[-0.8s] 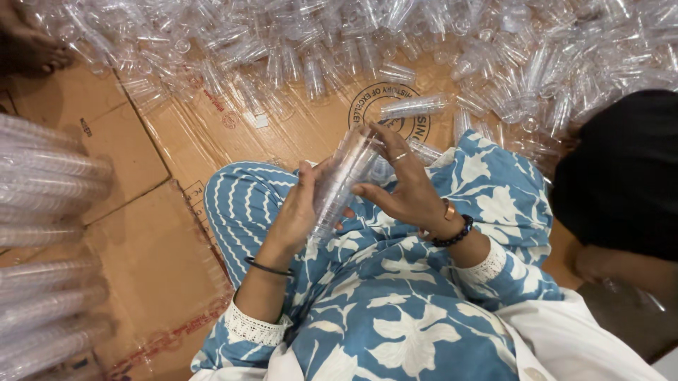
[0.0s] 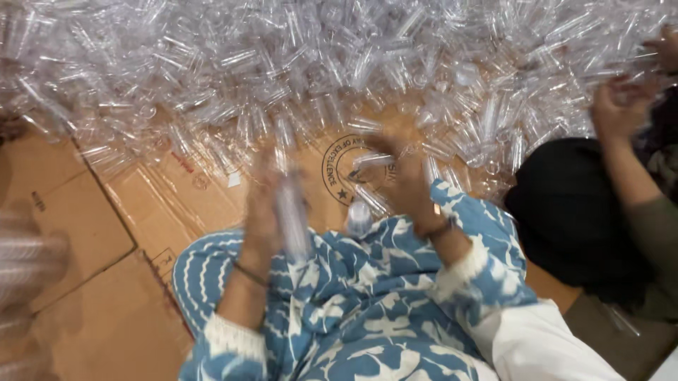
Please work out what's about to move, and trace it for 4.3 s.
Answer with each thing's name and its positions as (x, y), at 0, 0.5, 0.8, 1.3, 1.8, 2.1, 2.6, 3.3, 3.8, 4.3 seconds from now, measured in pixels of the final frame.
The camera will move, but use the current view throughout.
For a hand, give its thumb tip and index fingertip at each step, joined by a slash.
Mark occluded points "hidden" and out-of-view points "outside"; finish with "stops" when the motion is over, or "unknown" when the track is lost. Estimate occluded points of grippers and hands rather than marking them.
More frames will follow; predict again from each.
tall stack of clear plastic cups: (291, 217) (279, 176) (293, 180) (370, 250) (357, 318) (351, 326) (340, 325) outside outside hidden
left hand: (274, 181)/(273, 152) (257, 149)/(252, 144) (290, 152)/(279, 132) (371, 268)/(359, 212) (345, 267)/(355, 244) (327, 262)/(368, 266) (319, 259)/(359, 265) outside outside (181, 235)/(179, 234)
right hand: (358, 177)/(366, 142) (357, 132)/(358, 123) (407, 135)/(415, 123) (402, 247)/(397, 244) (378, 255)/(373, 244) (382, 255)/(360, 241) (360, 259)/(355, 246) (355, 218)/(351, 199) (356, 210)/(352, 198) (412, 148)/(413, 139)

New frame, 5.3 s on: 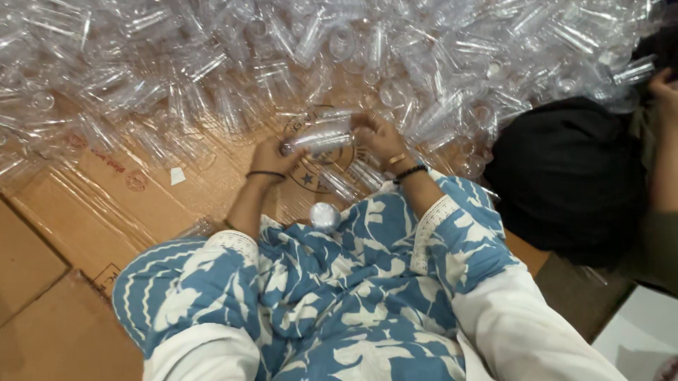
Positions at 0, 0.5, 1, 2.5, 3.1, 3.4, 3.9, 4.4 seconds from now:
short stack of clear plastic cups: (320, 139) (295, 129) stops
small stack of clear plastic cups: (339, 185) (333, 181) (351, 155) (337, 296) (229, 153) (248, 162) (271, 194) (264, 193)
clear plastic cup: hidden hidden hidden hidden hidden (344, 15) (322, 145) (313, 141)
left hand: (303, 153)/(293, 139) (288, 147)/(275, 134) (271, 133)/(264, 122) (327, 279)/(307, 245) (217, 125)/(213, 114) (242, 131)/(235, 127) (298, 159)/(303, 151) (287, 154)/(292, 143)
right hand: (357, 133)/(355, 122) (337, 198)/(350, 189) (353, 173)/(361, 140) (367, 264)/(366, 210) (355, 113)/(362, 98) (347, 30)/(350, 19) (332, 138)/(319, 123) (339, 144)/(332, 138)

